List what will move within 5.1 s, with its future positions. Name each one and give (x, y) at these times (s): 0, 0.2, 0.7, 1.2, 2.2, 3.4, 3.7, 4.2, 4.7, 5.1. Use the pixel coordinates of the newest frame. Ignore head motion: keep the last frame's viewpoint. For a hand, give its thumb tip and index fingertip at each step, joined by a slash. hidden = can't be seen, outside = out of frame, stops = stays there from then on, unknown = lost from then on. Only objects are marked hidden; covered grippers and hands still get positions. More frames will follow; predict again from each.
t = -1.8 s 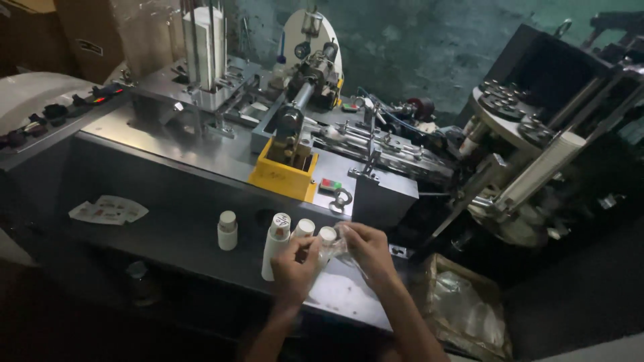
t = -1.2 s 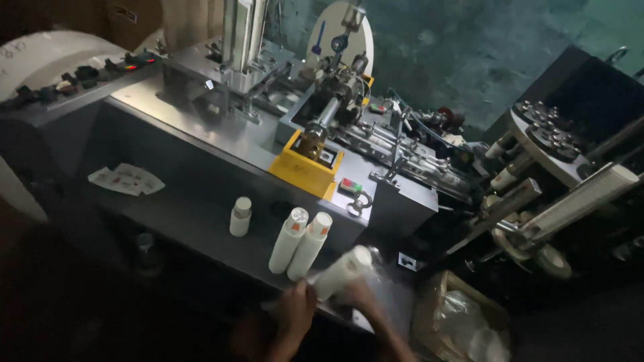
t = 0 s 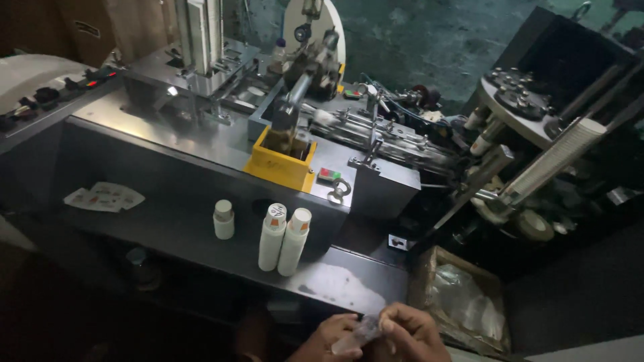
tall stack of paper cups: (347, 347) (338, 354) (337, 338) outside outside outside outside outside outside outside
clear plastic sleeve: (359, 335) (363, 336) (340, 322) (338, 354) (340, 360) (358, 359) outside outside outside (351, 361)
left hand: (358, 353)/(358, 339) (356, 350)/(355, 327) (332, 350)/(329, 345) (354, 337)/(348, 328) (347, 334)/(346, 331) (355, 351)/(355, 336) (350, 351)/(355, 349) (353, 352)/(351, 348) (348, 315)/(347, 316) (344, 313)/(340, 311)
right hand: (383, 321)/(382, 328) (386, 297)/(383, 306) (353, 311)/(349, 315) (358, 344)/(357, 341) (356, 351)/(356, 346) (358, 352)/(365, 349) (352, 361)/(362, 359) (354, 361)/(360, 359) outside/(351, 344) outside/(353, 339)

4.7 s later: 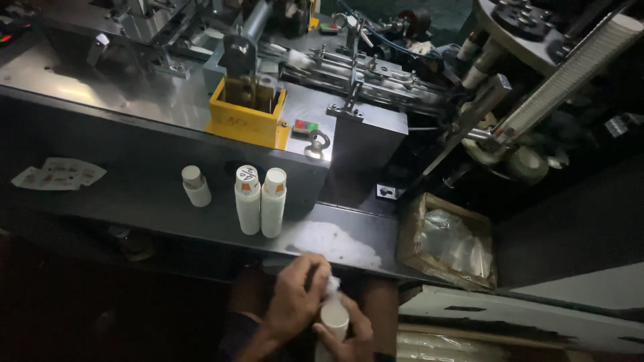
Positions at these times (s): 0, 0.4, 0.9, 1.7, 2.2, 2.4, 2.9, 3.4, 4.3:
tall stack of paper cups: (332, 330) (333, 320) (362, 333) hidden hidden hidden hidden hidden hidden
clear plastic sleeve: (332, 317) (332, 311) (361, 330) hidden hidden hidden hidden hidden hidden
clear plastic sleeve: hidden hidden hidden hidden (458, 228) (460, 231) (411, 254) (316, 253) (298, 293)
left hand: (326, 269)/(325, 269) (322, 267)/(318, 265) (360, 334)/(355, 317) unknown
right hand: (318, 326)/(334, 292) (321, 321)/(335, 288) (366, 329)/(373, 311) (454, 280)/(456, 271) (471, 236)/(472, 237) (469, 242)/(471, 236) (449, 257)/(453, 255) (380, 276)/(386, 253) (303, 261)/(295, 267)

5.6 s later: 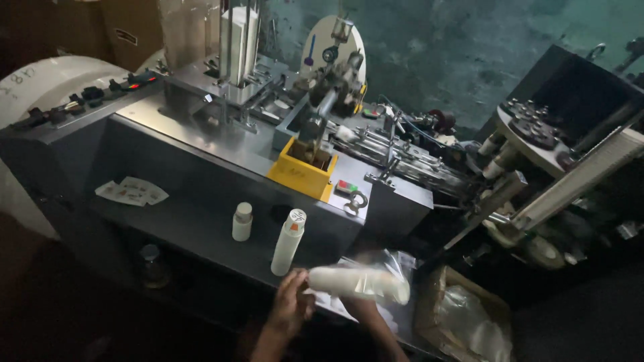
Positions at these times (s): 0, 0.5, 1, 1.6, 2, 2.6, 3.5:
tall stack of paper cups: (357, 284) (337, 338) (353, 345) (344, 332) (336, 343) (344, 350) hidden
clear plastic sleeve: (367, 280) (339, 337) (362, 332) (345, 327) (337, 339) (349, 347) (368, 351)
left hand: (302, 274)/(312, 278) (353, 351)/(356, 307) (355, 356)/(356, 331) (341, 351)/(346, 344) (337, 333)/(332, 326) (352, 346)/(358, 336) (368, 348)/(368, 340)
right hand: (335, 289)/(332, 280) (358, 336)/(358, 336) (385, 316)/(383, 320) (356, 327)/(353, 329) (344, 347)/(348, 345) (355, 356)/(358, 349) (364, 350)/(368, 343)

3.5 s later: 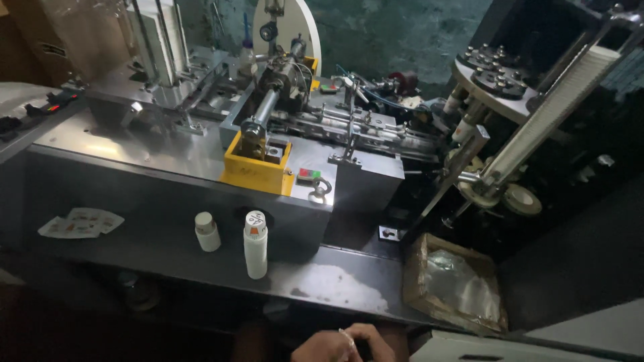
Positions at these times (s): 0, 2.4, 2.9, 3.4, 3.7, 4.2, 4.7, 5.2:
paper cup stack with handwritten mark: (256, 244) (287, 251) (285, 248) (283, 243) stops
long stack of paper cups: (548, 116) (548, 116) outside (456, 39) (340, 272) (316, 265) (304, 248) (305, 251)
left hand: (346, 342)/(344, 334) (296, 280)/(285, 261) unknown
right hand: (346, 341)/(350, 332) (539, 187)/(553, 168) (541, 74)/(564, 43) (452, 188)/(439, 155) (404, 260)/(395, 240) (301, 311)/(303, 284) (306, 261)/(314, 237) (300, 276)/(311, 241)

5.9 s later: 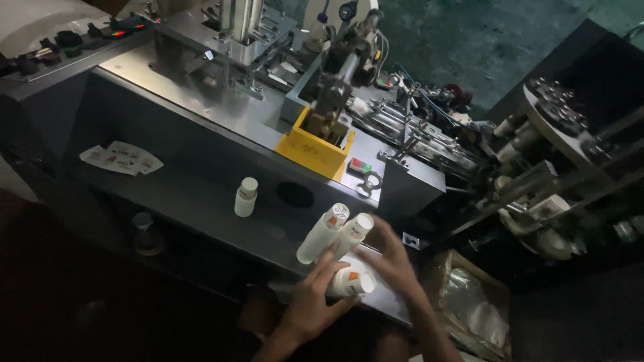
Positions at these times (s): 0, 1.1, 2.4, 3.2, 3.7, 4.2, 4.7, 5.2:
short stack of paper cups: (245, 197) (245, 197) (245, 197) (250, 190) (253, 187) (250, 180) (322, 275) (366, 249)
short stack of paper cups: (352, 283) (354, 284) (313, 270) (248, 177) (259, 166) (256, 160) (341, 258) (385, 233)
left hand: (360, 296)/(347, 262) (356, 297)/(347, 270) (322, 280)/(309, 256) (266, 178)/(247, 166) (266, 188)/(246, 167) (256, 197)/(239, 180) (313, 293)/(306, 269) (342, 309)/(329, 278)
right hand: (354, 250)/(363, 218) (341, 252)/(345, 225) (353, 267)/(359, 242) (332, 250)/(339, 227) (341, 262)/(354, 239) (342, 263)/(356, 239) (329, 298)/(342, 271) (357, 260)/(362, 241)

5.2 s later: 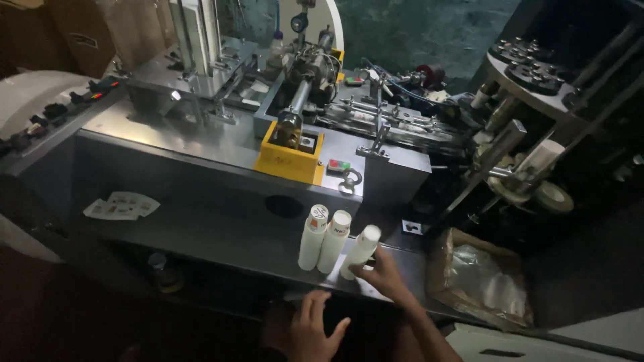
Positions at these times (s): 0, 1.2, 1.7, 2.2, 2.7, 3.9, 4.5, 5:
short stack of paper cups: (357, 258) (344, 265) stops
short stack of paper cups: (540, 161) (540, 161) (557, 136) (579, 25) (341, 311) (340, 307) (343, 324) (354, 318)
left hand: (345, 323)/(327, 294) (321, 343)/(318, 329) unknown
right hand: (351, 271)/(353, 251) (361, 269)/(365, 240) (539, 148)/(564, 124) (495, 126)/(527, 60) (339, 331)/(340, 298) (344, 276)/(346, 250) (356, 290)/(364, 262) (363, 277)/(368, 259)

